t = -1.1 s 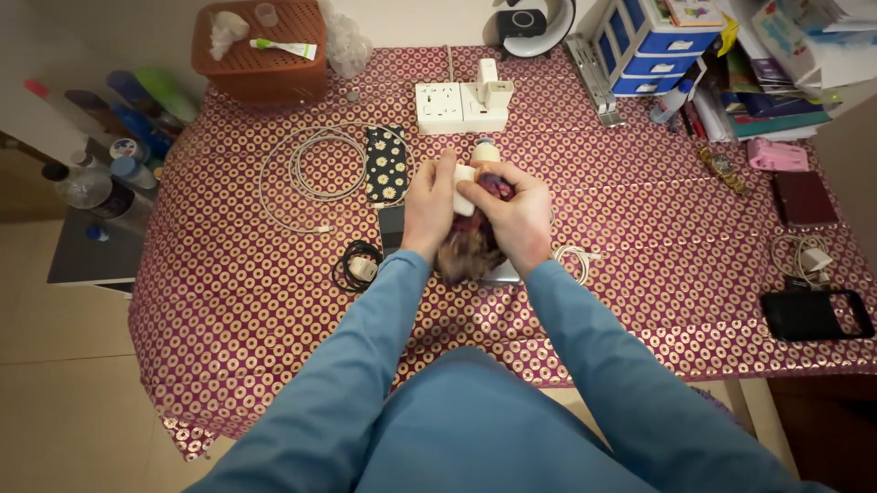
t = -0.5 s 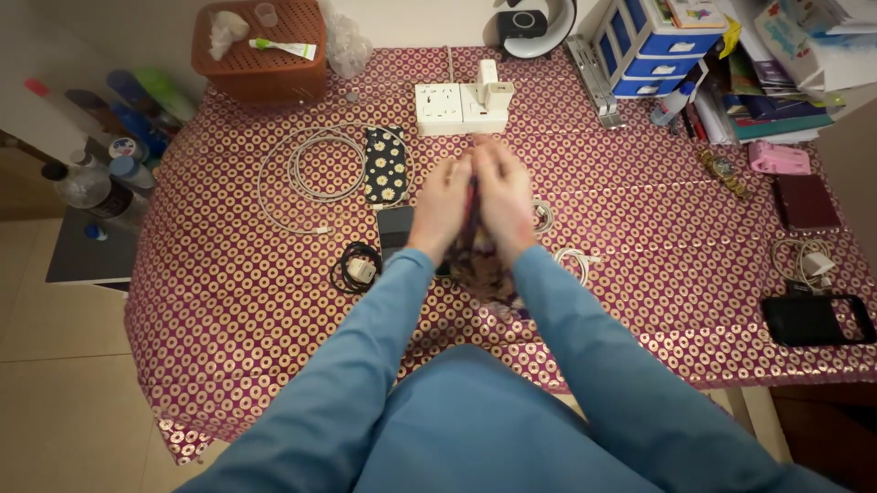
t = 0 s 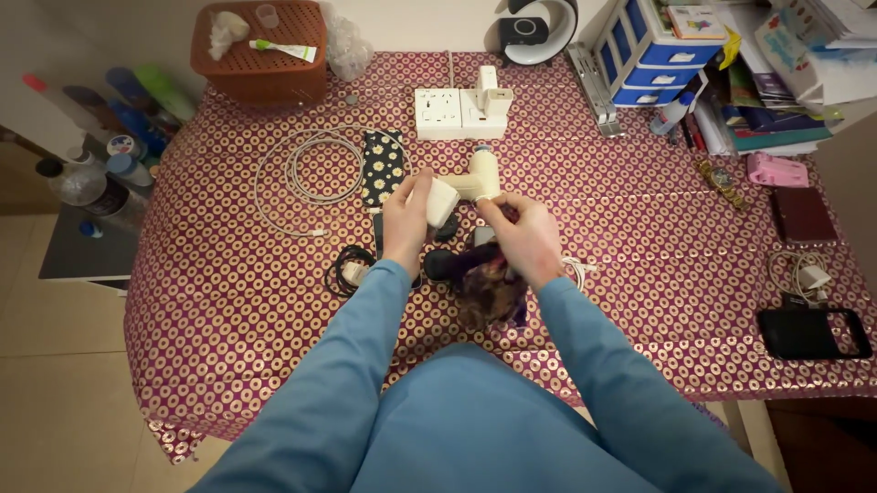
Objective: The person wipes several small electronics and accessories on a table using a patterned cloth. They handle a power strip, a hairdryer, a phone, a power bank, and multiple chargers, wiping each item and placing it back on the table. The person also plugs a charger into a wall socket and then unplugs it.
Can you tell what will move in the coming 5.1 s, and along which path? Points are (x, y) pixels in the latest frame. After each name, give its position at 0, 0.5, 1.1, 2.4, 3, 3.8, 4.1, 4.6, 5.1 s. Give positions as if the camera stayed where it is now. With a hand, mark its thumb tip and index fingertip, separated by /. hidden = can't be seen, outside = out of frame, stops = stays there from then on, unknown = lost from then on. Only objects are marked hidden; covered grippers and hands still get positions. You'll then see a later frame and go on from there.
white charger adapter: (440, 203) (455, 193) (446, 192) (430, 198) hidden hidden (442, 170) (445, 196) (451, 204)
purple patterned cloth: (489, 285) (484, 277) (482, 277) (476, 281) (462, 264) stops
left hand: (425, 170)/(437, 184) (447, 161)/(459, 173) (446, 156)/(443, 167) (418, 164)/(444, 173) (426, 191)/(444, 192) (439, 150)/(448, 167) (430, 156)/(443, 170) (436, 170)/(451, 176) (437, 175)/(451, 186)
right hand: (480, 214)/(483, 208) (472, 181)/(467, 204) (452, 171)/(462, 196) (475, 240)/(480, 222) (447, 193)/(454, 182) (459, 176)/(456, 187) (445, 188)/(442, 186) (459, 187)/(459, 188) (455, 184)/(454, 188)

